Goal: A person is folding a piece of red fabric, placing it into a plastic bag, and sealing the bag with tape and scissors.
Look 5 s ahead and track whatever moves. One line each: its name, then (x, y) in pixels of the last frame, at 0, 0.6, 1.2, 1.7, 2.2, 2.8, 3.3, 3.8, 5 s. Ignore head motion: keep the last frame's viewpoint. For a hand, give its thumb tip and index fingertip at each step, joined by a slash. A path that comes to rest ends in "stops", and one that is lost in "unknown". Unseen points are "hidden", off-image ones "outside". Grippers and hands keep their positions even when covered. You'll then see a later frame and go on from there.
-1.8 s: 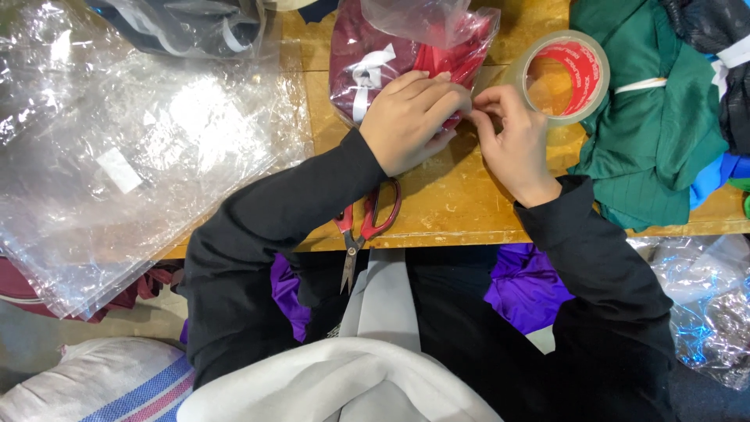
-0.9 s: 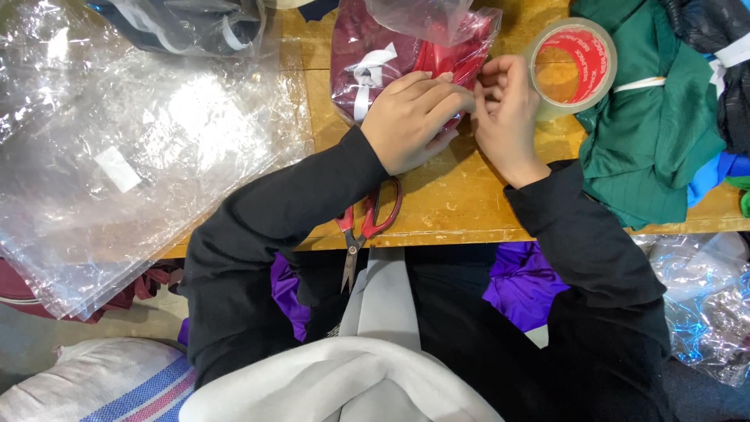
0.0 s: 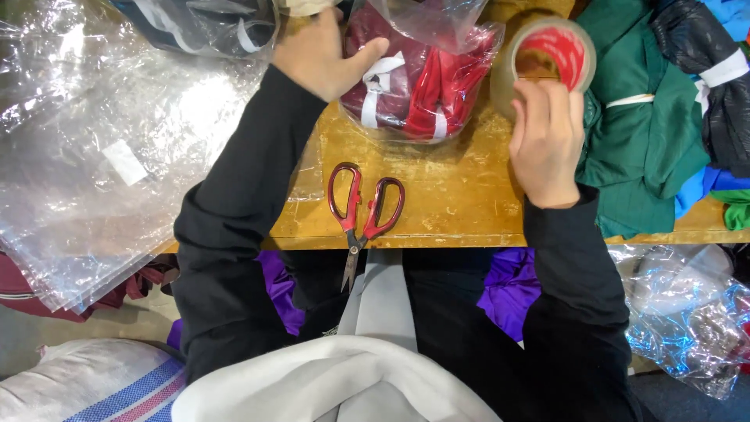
clear plastic bag of red and maroon fabric: (418, 73) (430, 60) (425, 57) (417, 51) (432, 53) (443, 58) (451, 66) (457, 79) (444, 66)
roll of clear packing tape: (546, 64) (549, 37) stops
left hand: (385, 46)/(340, 20) (384, 32)/outside (360, 17)/outside outside (337, 12)/outside outside/(359, 19) (369, 18)/(347, 41) (356, 26)/(359, 55) unknown
right hand: (523, 98)/(519, 86) (489, 77)/(504, 25) (484, 111)/outside (556, 3)/(543, 23) outside/(638, 3) (636, 36)/outside (633, 25)/(608, 16) (608, 49)/(620, 55) (621, 25)/(605, 36)

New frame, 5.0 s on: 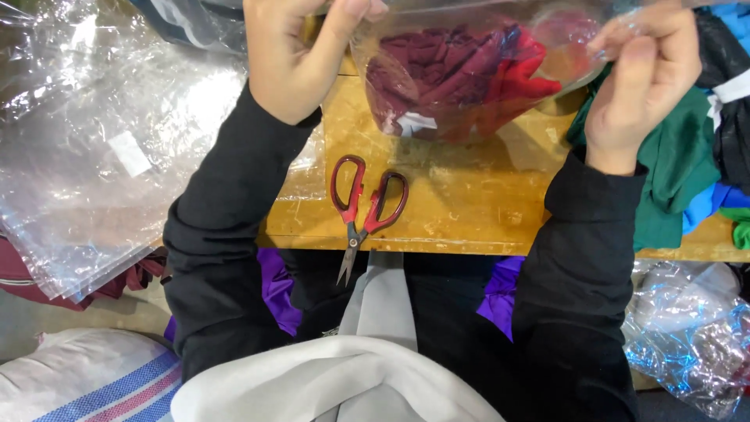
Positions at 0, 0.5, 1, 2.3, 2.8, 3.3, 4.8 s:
clear plastic bag of red and maroon fabric: (457, 70) (452, 73) (451, 78) (431, 91) (425, 56) hidden (390, 35)
roll of clear packing tape: (565, 47) (565, 47) (565, 47) (565, 47) (565, 47) (559, 47) (452, 105)
right hand: (643, 35)/(625, 45) (643, 31)/(628, 44) (651, 44)/(625, 56) (500, 145)/(493, 61) (515, 41)/(519, 41) (548, 72)/(562, 45) (479, 171)/(467, 139)

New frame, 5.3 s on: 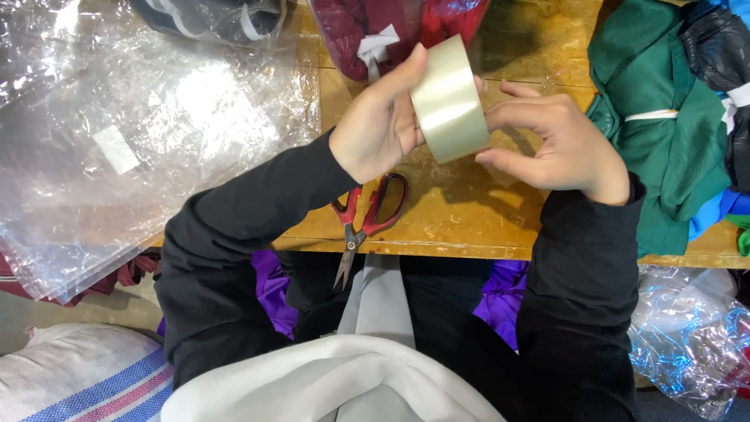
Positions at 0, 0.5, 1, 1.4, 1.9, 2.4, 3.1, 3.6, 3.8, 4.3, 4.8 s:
roll of clear packing tape: (450, 100) (469, 94) (474, 107) (463, 141) (452, 148) stops
left hand: (419, 54)/(471, 60) (459, 127)/(454, 110) (466, 148)/(458, 91) (441, 161)/(463, 84) (431, 167)/(457, 110) (422, 176)/(450, 134) (425, 177)/(451, 130) (423, 175)/(451, 127) (427, 176)/(449, 130) (434, 178)/(446, 134) (424, 169)/(442, 139)
right hand: (477, 158)/(472, 134) (482, 143)/(478, 126) (484, 154)/(503, 150) (474, 159)/(479, 152) (466, 160)/(467, 155) (459, 171)/(470, 167) (462, 169)/(466, 165) (462, 167)/(469, 163) (460, 166)/(466, 165) (458, 169)/(464, 165) (453, 175)/(461, 170)

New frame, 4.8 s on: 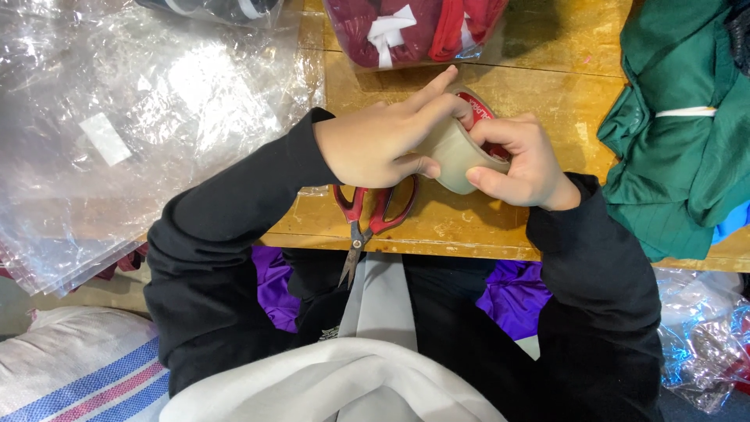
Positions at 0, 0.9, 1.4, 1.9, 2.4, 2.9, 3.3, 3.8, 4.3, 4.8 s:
roll of clear packing tape: (466, 142) (490, 103) stops
left hand: (438, 165)/(460, 133) (444, 116)/(449, 110) (452, 119)/(445, 116) (446, 110)/(442, 107) (454, 127)/(446, 112) (444, 110)/(442, 104) (456, 118)/(450, 97) (454, 114)/(448, 110) (454, 104)/(446, 98) (461, 117)/(448, 89)
right hand: (469, 172)/(477, 166) (493, 123)/(501, 125) (492, 128)/(499, 129) (487, 128)/(498, 128) (490, 123)/(496, 124) (487, 128)/(497, 127) (490, 124)/(496, 122) stops

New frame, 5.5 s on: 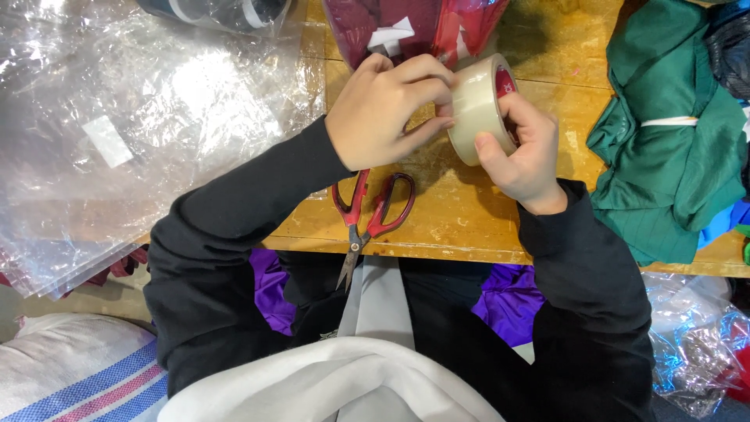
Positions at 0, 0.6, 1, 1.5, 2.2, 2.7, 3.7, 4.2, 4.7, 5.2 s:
roll of clear packing tape: (483, 109) (483, 107) (483, 107) (482, 106) (484, 109) (484, 110) (507, 100) (510, 95) (516, 89) (517, 92)
left hand: (451, 115)/(442, 110) (464, 111)/(451, 89) (456, 99)/(438, 97) (443, 93)/(429, 98) (466, 135)/(442, 97) (456, 102)/(439, 106) (445, 96)/(460, 97) (450, 113)/(451, 116) (463, 156)/(455, 108) (457, 119)/(453, 121)
right hand: (479, 132)/(492, 133) (487, 126)/(492, 125) (485, 128)/(489, 124) (478, 129)/(489, 127) (479, 133)/(494, 134) (475, 134)/(490, 137) (509, 134)/(515, 118) (502, 143)/(512, 134) (498, 134)/(513, 129) (432, 186)/(416, 170)

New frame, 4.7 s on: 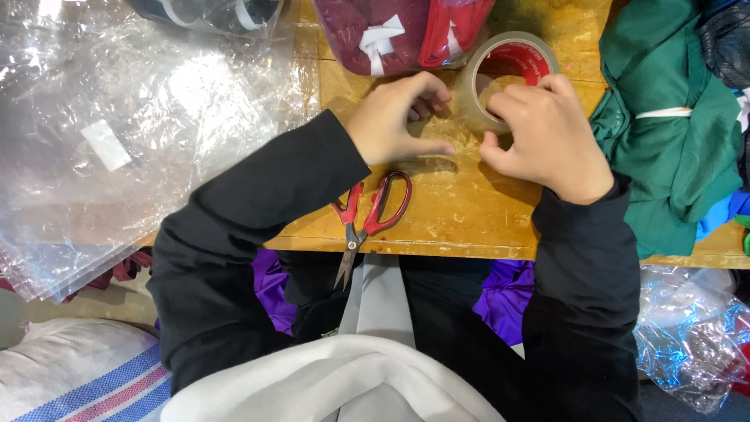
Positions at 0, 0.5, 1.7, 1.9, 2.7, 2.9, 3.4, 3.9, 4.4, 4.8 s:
roll of clear packing tape: (506, 84) (508, 87) (504, 86) (504, 86) (504, 86) (508, 81) (514, 69) (554, 64) stops
red-handled scissors: (359, 225) (359, 225) (403, 205) (413, 208) (444, 181) (446, 177) (447, 178) (447, 178) (447, 177) (455, 169)
left hand: (455, 153)/(447, 105) (449, 116)/(445, 118) (447, 121)/(441, 118) (447, 118)/(441, 117) (443, 110)/(435, 110) (442, 112)/(432, 113) (451, 116)/(446, 116) (432, 109)/(422, 113) (431, 96)/(431, 92) (431, 97)/(428, 98)
right hand: (491, 130)/(505, 125) (425, 184)/(409, 168) (416, 215)/(394, 186) (425, 215)/(407, 189) (468, 184)/(463, 159) (470, 186)/(471, 152) (514, 122)/(526, 108) (580, 116)/(573, 99) (481, 187)/(487, 155) (505, 175)/(490, 147)

